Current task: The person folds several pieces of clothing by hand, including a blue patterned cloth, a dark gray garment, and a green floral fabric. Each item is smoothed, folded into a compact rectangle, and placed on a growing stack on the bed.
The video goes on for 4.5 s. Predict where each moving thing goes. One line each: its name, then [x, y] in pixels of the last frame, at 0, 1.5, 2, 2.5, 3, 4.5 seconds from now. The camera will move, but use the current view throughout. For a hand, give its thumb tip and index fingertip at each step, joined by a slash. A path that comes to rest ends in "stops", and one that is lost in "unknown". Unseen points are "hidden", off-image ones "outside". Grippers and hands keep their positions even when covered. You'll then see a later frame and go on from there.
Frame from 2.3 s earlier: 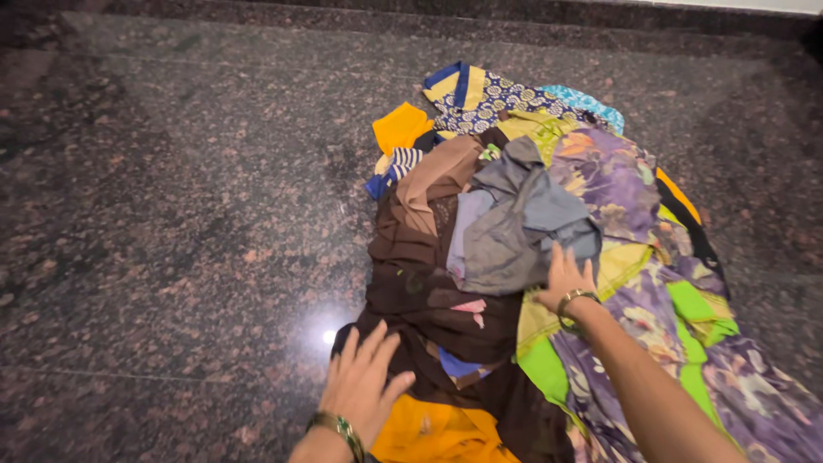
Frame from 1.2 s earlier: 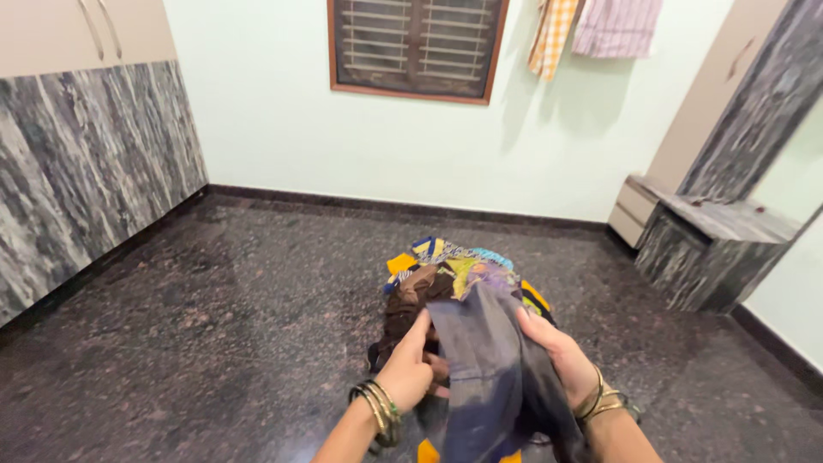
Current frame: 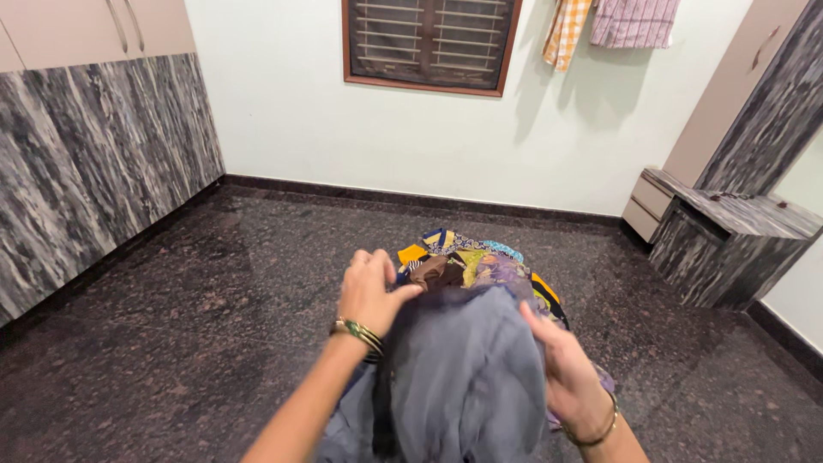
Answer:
dark gray garment: [460, 376] [512, 361] [478, 365] [543, 383] [536, 394] [447, 414]
left hand: [418, 286]/[387, 279] [465, 336]/[472, 324] [487, 295]/[490, 297] [517, 352]/[516, 343] [515, 335]/[519, 335] [465, 343]/[467, 355]
right hand: [528, 314]/[496, 314] [563, 326]/[553, 311] [514, 346]/[505, 330] [553, 309]/[540, 315] [572, 319]/[567, 315] [536, 348]/[527, 338]

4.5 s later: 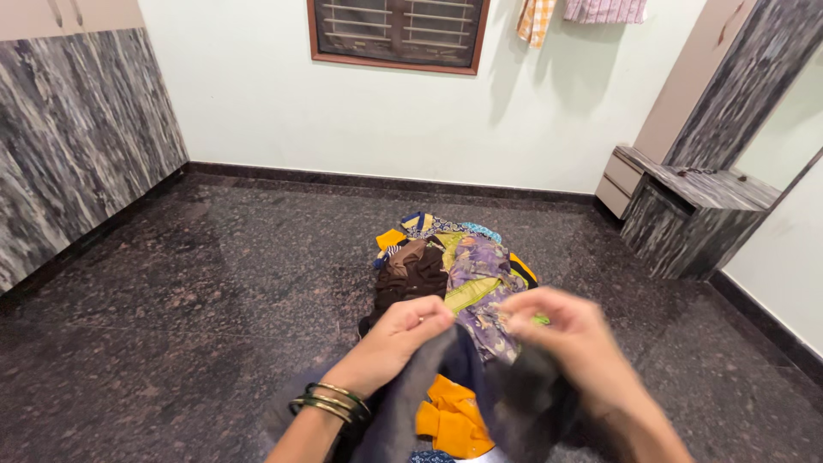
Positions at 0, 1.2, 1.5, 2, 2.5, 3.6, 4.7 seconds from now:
dark gray garment: [431, 392] [436, 420] [445, 416] [469, 394] [440, 437] [440, 394] [447, 387]
left hand: [446, 322]/[449, 334] [454, 370]/[457, 364] [461, 330]/[444, 312] [466, 327]/[460, 319] [397, 291]/[384, 292] [454, 315]/[469, 312] [452, 357]/[465, 357]
right hand: [517, 324]/[508, 314] [474, 401]/[463, 385] [461, 362]/[451, 374] [481, 342]/[484, 310] [511, 339]/[513, 339] [462, 319]/[477, 302] [568, 281]/[558, 272]

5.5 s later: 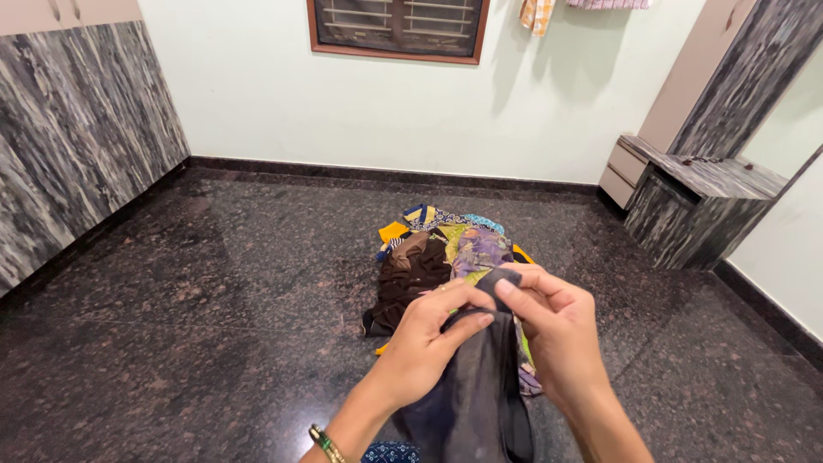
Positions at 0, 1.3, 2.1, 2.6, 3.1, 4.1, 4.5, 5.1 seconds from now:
dark gray garment: [473, 386] [539, 371] [575, 349] [768, 451] outside outside outside outside
left hand: [487, 320]/[489, 311] [492, 353]/[496, 346] [517, 275]/[500, 277] [669, 351]/[672, 310] outside outside outside outside
right hand: [508, 290]/[498, 279] [579, 283]/[567, 273] [720, 313]/[713, 304] outside outside outside outside outside

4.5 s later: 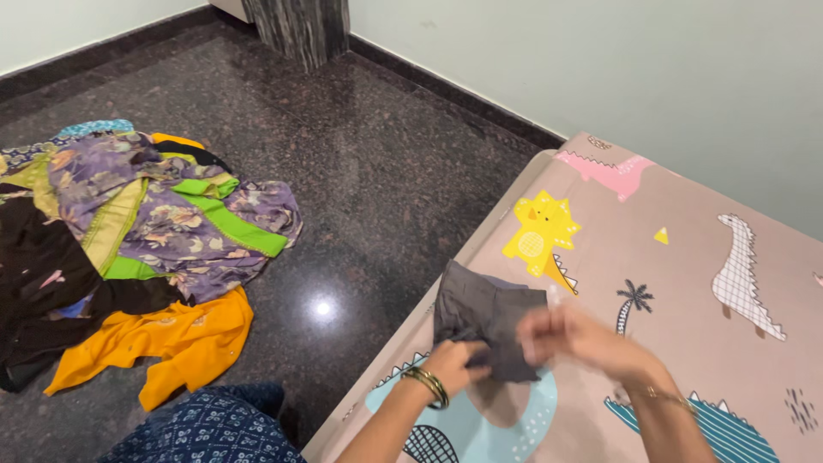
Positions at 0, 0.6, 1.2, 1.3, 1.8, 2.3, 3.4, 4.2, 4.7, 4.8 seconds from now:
dark gray garment: [489, 319] [489, 315] [299, 379] [261, 391] outside hidden hidden hidden hidden hidden
left hand: [482, 370]/[488, 347] [442, 308]/[422, 292] [232, 343]/[285, 332] [177, 368]/[237, 349] outside unknown
right hand: [528, 352]/[526, 348] [479, 343]/[478, 327] [323, 334]/[360, 301] [296, 334]/[329, 290] outside unknown

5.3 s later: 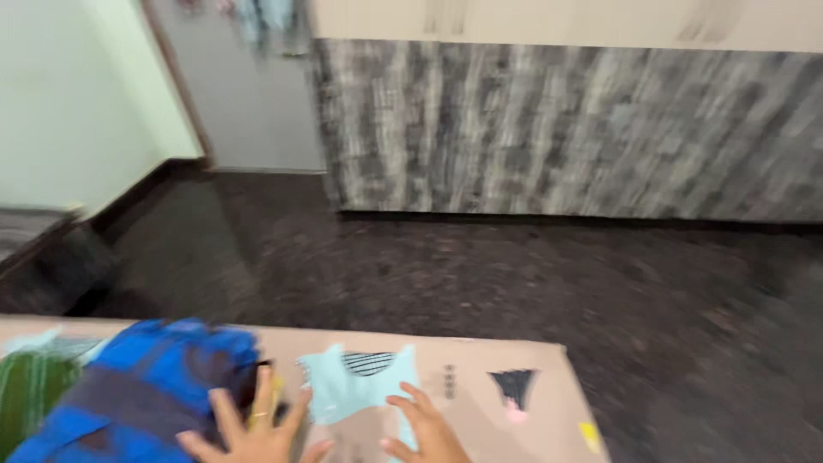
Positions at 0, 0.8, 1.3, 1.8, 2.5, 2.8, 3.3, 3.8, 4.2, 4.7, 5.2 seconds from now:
left hand: [335, 436]/[308, 375] outside outside outside outside outside outside outside outside outside outside
right hand: [381, 443]/[387, 398] outside outside outside outside outside outside unknown

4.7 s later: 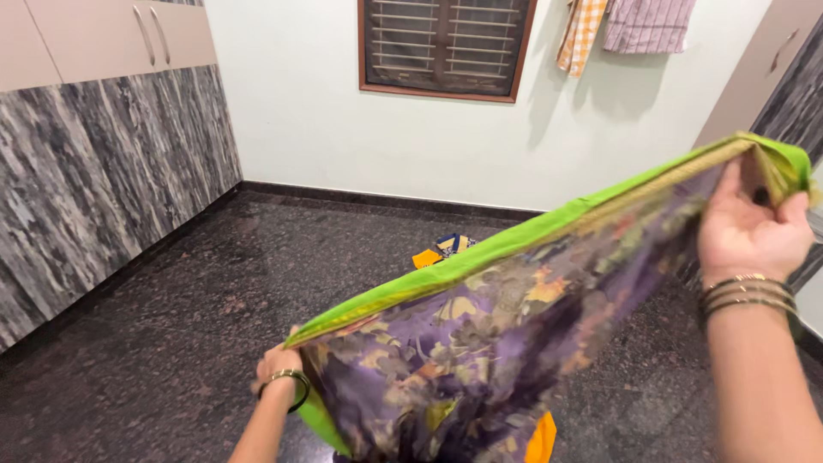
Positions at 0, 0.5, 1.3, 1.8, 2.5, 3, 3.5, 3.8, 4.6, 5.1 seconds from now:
purple floral saree with green border: [495, 328] [461, 299] [460, 344] [463, 329] [423, 318] [545, 325] [537, 334] [576, 324] [482, 333] [543, 331]
left hand: [296, 327]/[291, 345] [205, 105]/[244, 108] [318, 271]/[333, 291] [484, 238]/[501, 232] [401, 171]/[425, 182] [485, 425]/[520, 400] [490, 309]/[490, 283] [361, 282]/[364, 286] [478, 252]/[476, 204] [461, 360]/[457, 309]
right hand: [810, 191]/[785, 151] [719, 258]/[692, 232] [647, 155]/[613, 146] [490, 204]/[501, 211] [480, 344]/[485, 363] [616, 212]/[597, 211] [613, 216]/[600, 221] [747, 207]/[730, 198] [558, 278]/[524, 263] [616, 260]/[572, 247]

